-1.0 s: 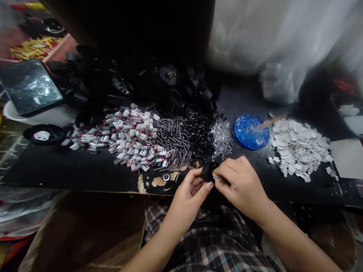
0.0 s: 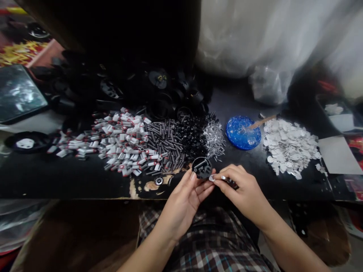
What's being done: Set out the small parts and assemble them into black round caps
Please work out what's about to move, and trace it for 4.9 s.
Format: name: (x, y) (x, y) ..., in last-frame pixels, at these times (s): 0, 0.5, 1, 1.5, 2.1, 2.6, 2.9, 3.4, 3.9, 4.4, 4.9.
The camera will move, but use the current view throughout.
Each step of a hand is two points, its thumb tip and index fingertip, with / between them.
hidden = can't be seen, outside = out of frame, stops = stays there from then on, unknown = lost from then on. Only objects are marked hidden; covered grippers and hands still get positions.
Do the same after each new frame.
black round cap: (201, 168) (203, 171) (204, 178) (198, 178) hidden hidden hidden hidden hidden hidden hidden
black round cap: hidden hidden hidden hidden hidden (144, 128) (169, 180) (125, 170) (134, 173) (144, 171) (172, 174)
small screwdriver: (229, 181) (219, 184) (219, 193) (213, 194) (192, 190) (195, 181) (189, 177) (158, 161) (167, 149) (186, 160) (202, 169)
small flat white plate: (212, 178) (207, 175) (207, 179) (200, 181) hidden hidden hidden hidden hidden hidden hidden
small white part with red band: hidden hidden hidden hidden hidden hidden hidden hidden hidden (164, 166) (188, 167)
left hand: (198, 171)/(204, 168) (201, 177)/(201, 169) (204, 177)/(196, 176) (197, 179)/(191, 179) (115, 162)/(118, 148) (154, 141)/(142, 120) (168, 182)/(168, 167) (123, 170)/(127, 161) (132, 173)/(136, 166) (142, 170)/(148, 164) (172, 173)/(172, 165)
right hand: (215, 180)/(214, 183) (213, 180)/(208, 181) (212, 184)/(207, 187) (203, 187)/(200, 191) (182, 187)/(175, 188) (184, 181)/(177, 175) (179, 181)/(169, 176) (150, 161)/(151, 160) (164, 152)/(162, 149) (170, 160)/(172, 159) (194, 169)/(196, 170)

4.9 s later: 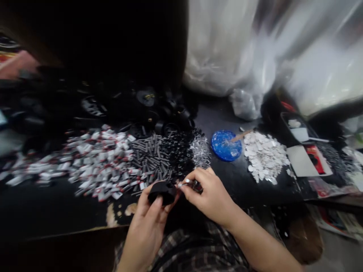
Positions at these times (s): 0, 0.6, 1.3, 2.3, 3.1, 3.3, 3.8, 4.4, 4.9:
black round cap: (162, 193) (174, 183) (192, 183) (173, 198) (172, 193) (178, 199) (179, 202) (178, 204) (171, 198)
small screwdriver: (193, 184) (242, 151) (225, 174) (203, 184) (206, 192) (204, 194) (206, 199) (202, 206) (194, 198)
small white part with red band: (178, 184) (190, 180) (205, 175) hidden hidden hidden hidden hidden hidden
left hand: (163, 191)/(162, 182) (174, 182)/(173, 176) (194, 181)/(196, 178) (174, 197)/(177, 189) (172, 191)/(175, 185) (175, 195)/(177, 186) (178, 198)/(182, 192) (178, 196)/(182, 189) (171, 194)/(174, 188)
right hand: (184, 186)/(186, 186) (237, 149)/(239, 151) (210, 173)/(213, 176) (192, 185)/(192, 188) (190, 191)/(187, 190) (188, 194)/(187, 195) (189, 202)/(192, 204) (193, 202)/(189, 205) (196, 207)/(186, 200)

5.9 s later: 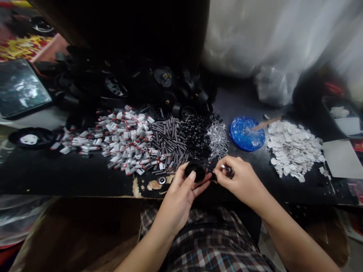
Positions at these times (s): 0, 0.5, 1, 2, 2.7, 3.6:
black round cap: (195, 172) (196, 174) (206, 172) (201, 158) (202, 164) (208, 170)
small screwdriver: (227, 170) (224, 179) (220, 183) (274, 149) (268, 169) (228, 183)
small flat white plate: hidden hidden hidden hidden (253, 165) (213, 174)
left hand: (197, 171)/(196, 164) (194, 174)/(193, 164) (209, 181)/(205, 170) (198, 166)/(195, 153) (199, 170)/(197, 159) (206, 176)/(204, 167)
right hand: (217, 169)/(218, 173) (214, 176)/(214, 179) (213, 175)/(212, 181) (272, 150)/(269, 143) (254, 165)/(253, 168) (218, 177)/(215, 179)

